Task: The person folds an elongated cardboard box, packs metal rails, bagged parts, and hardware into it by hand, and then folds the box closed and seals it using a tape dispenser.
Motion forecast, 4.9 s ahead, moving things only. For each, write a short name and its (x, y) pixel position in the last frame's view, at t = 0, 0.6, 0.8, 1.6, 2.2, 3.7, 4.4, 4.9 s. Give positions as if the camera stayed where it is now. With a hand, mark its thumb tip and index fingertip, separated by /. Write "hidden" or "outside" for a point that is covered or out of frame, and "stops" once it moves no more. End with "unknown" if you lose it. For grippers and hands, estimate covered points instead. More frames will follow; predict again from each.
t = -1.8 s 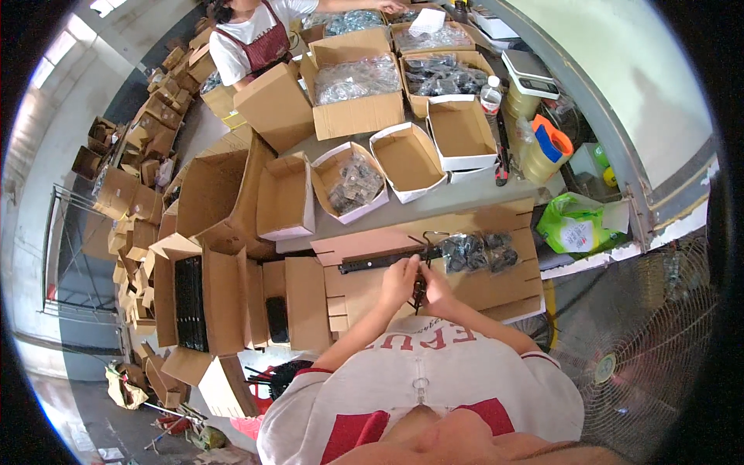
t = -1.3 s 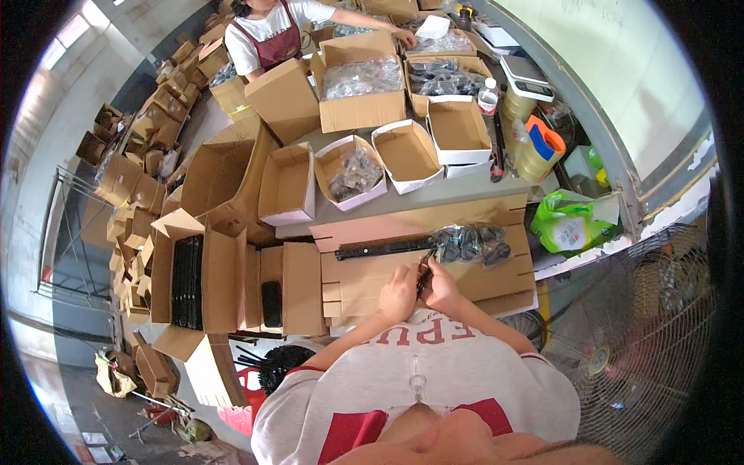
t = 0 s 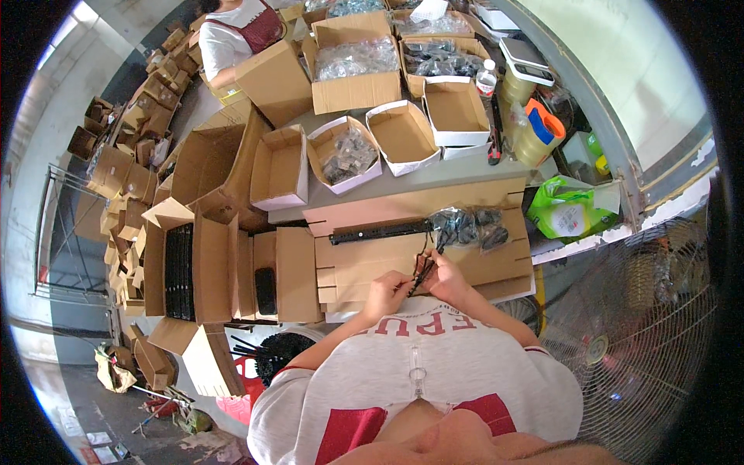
long cardboard box: (418, 244) (418, 244) (418, 244) (418, 244) (418, 244) (420, 244) (403, 236) (395, 236)
left hand: (410, 285)/(408, 282) (414, 289)/(414, 281) (417, 289)/(416, 280) (417, 285)/(419, 279) (411, 266)/(412, 258) (368, 291)/(390, 270) (383, 267)/(373, 240) (383, 261)/(371, 227)
right hand: (434, 249)/(427, 253) (435, 250)/(429, 254) (434, 250)/(427, 254) (431, 250)/(420, 258) (440, 249)/(433, 256) (462, 236)/(462, 224) (387, 177)/(386, 183) (384, 170)/(379, 174)

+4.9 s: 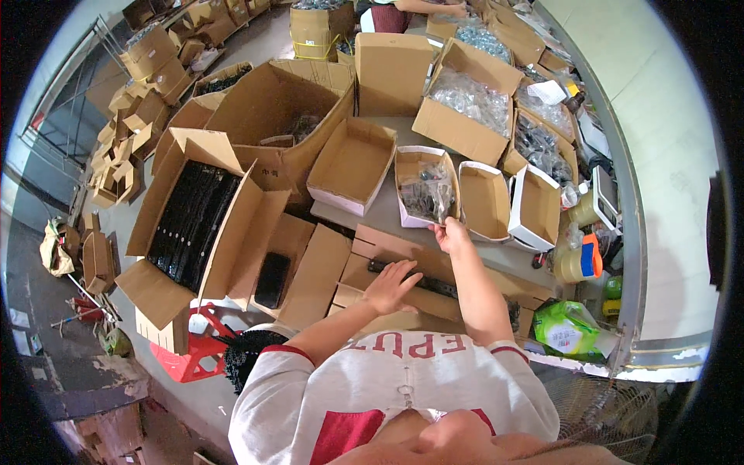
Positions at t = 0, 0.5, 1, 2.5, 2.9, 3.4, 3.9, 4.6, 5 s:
long cardboard box: (432, 291) (429, 301) (434, 305) (442, 305) (440, 307) (445, 303) (449, 296) (453, 301) (451, 302)
white cardboard tray: (427, 187) (444, 250) (471, 286) (426, 194) stops
clear bags of small hardware: (425, 192) (442, 266) (426, 302) (430, 296) (420, 294) (436, 299) hidden hidden hidden
left hand: (412, 309)/(419, 275) (410, 311)/(420, 277) (407, 322)/(401, 290) (444, 306)/(449, 297) (394, 333)/(411, 320) (426, 323)/(439, 280) (428, 300)/(434, 276) (412, 312)/(431, 287) (463, 328)/(480, 310)
right hand: (445, 220)/(438, 220) (479, 284)/(489, 275) (501, 310)/(519, 297) (487, 300)/(492, 301) (446, 310)/(447, 308) (469, 298)/(488, 273) (466, 312)/(477, 294) (484, 331)/(497, 293) (550, 282)/(556, 271)

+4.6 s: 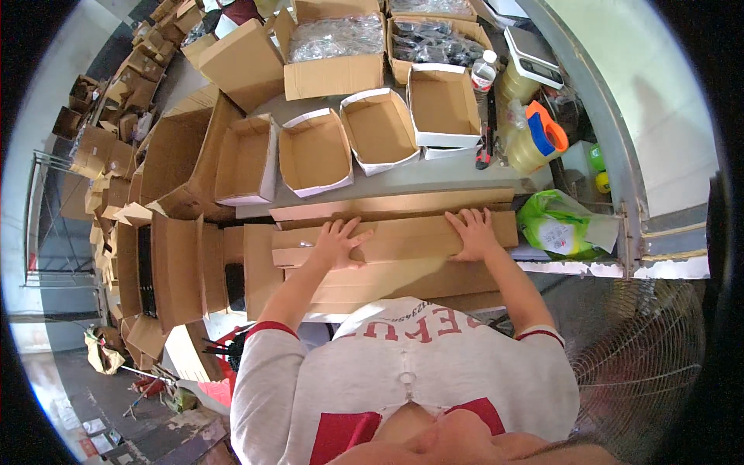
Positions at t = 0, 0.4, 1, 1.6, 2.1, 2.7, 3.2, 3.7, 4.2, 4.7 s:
long cardboard box: (401, 241) (400, 243) (398, 245) (394, 246) (403, 243) (393, 242) (368, 246) (369, 244) (372, 245) (379, 245)
orange and blue tape dispenser: (545, 129) (545, 129) (475, 226) (469, 222) (463, 280) (453, 309) (379, 261) (364, 237) (367, 219) (349, 288)
left hand: (361, 267)/(371, 235) (424, 265)/(436, 240) (439, 266)/(451, 242) (440, 268)/(451, 245) (435, 265)/(449, 240) (444, 264)/(465, 225) (324, 272)/(318, 247) (338, 266)/(346, 240) stops
right hand: (454, 260)/(449, 214) (506, 179)/(508, 163) (477, 212)/(476, 208) (461, 208)/(466, 209) (462, 296)/(468, 276) (460, 303)/(461, 295) (389, 254)/(387, 240) (360, 221)/(363, 213) (350, 203)/(360, 205) (345, 293)/(349, 276)

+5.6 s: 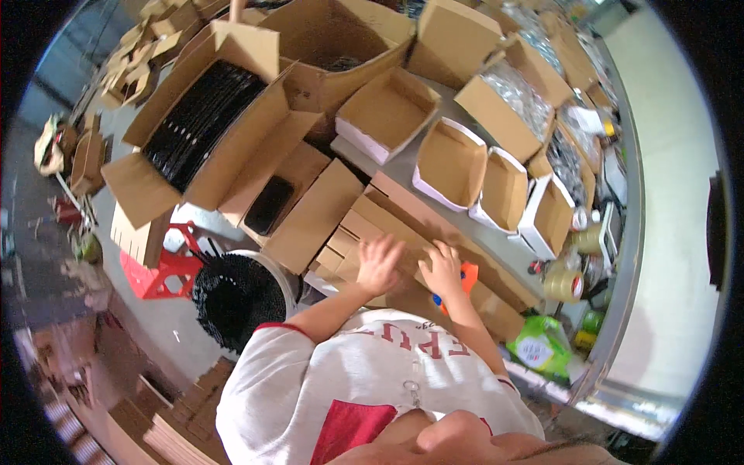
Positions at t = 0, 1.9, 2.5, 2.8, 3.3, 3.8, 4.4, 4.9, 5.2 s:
long cardboard box: (430, 267) (440, 273) (434, 270) (434, 267) (434, 273) (439, 285) (431, 302) (422, 298) (428, 302)
orange and blue tape dispenser: (459, 282) (396, 240) (409, 251) (408, 249) (467, 288) (502, 324) stops
left hand: (395, 271)/(398, 241) (369, 216)/(368, 214) (362, 212)/(367, 217) (355, 216)/(349, 214) (382, 228)/(366, 210) (426, 299)/(457, 273) (463, 329)/(485, 315) (459, 328)/(461, 310) (462, 328)/(463, 315)
right hand: (424, 262)/(428, 248) (407, 265)/(422, 253) (425, 266)/(418, 244) (425, 263)/(414, 242) (473, 308)/(459, 286) (511, 318)/(519, 309) (446, 331)/(467, 330) (445, 327)/(457, 334) (462, 331)/(469, 335)

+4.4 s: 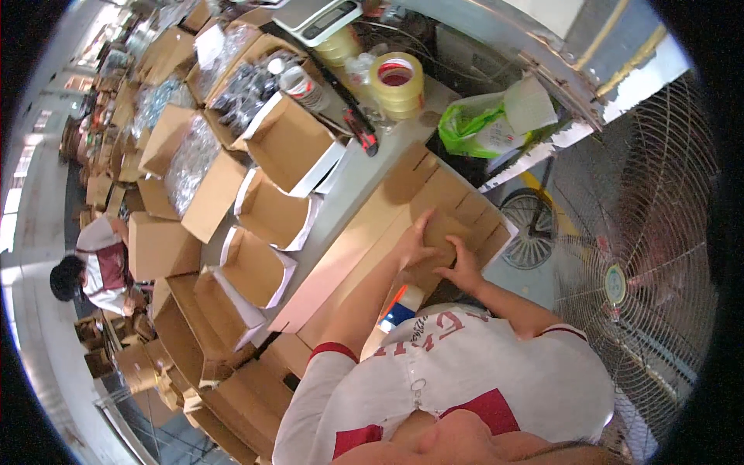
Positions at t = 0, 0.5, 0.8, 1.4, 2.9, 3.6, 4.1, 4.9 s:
long cardboard box: (389, 296) (389, 295) (390, 295) (395, 298) (377, 343) outside outside outside
orange and blue tape dispenser: (400, 308) (400, 308) (400, 308) (439, 245) (462, 229) stops
left hand: (439, 251)/(432, 210) (440, 249)/(425, 231) (441, 245)/(430, 233) (431, 241)/(430, 247) (393, 342)/(377, 314) outside outside (414, 443)/(399, 449)
right hand: (435, 272)/(447, 236) (436, 264)/(453, 243) (440, 253)/(454, 235) (450, 243)/(451, 227) (416, 233)/(416, 203) (357, 384)/(360, 380) (402, 432)/(405, 427) (434, 401)/(434, 393)

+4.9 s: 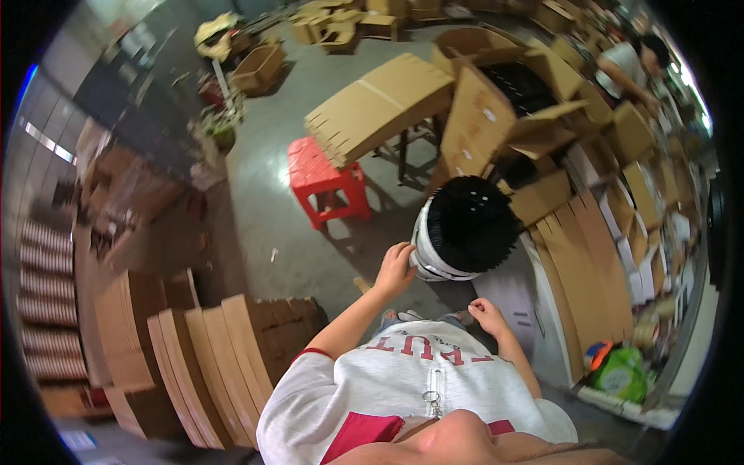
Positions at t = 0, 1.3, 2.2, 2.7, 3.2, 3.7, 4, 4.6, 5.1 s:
bundle of thin black rods: hidden (664, 203) (608, 262) (598, 274) (609, 272) (619, 247) (643, 245) stops
black metal rails: hidden hidden (548, 97) (652, 221) (607, 269) (616, 247) (639, 246) stops
small clear bag of dark parts: hidden hidden (617, 220) (617, 220) (617, 220) (617, 220) (617, 220) (630, 269) (588, 311)
left hand: (415, 268)/(414, 246) (609, 206)/(592, 215) (500, 106)/(495, 96) (585, 208)/(594, 201) (564, 251)/(571, 243) (557, 243)/(566, 230) (589, 240)/(595, 225) (621, 215)/(621, 214) (622, 201)/(621, 201)
right hand: (470, 308)/(471, 307) (579, 253)/(593, 230) (575, 281)/(584, 274) (585, 310)/(597, 321) (582, 312)/(594, 315) (607, 278)/(616, 275) (616, 222)/(621, 217) (629, 281)/(630, 285) (583, 324)/(585, 327)

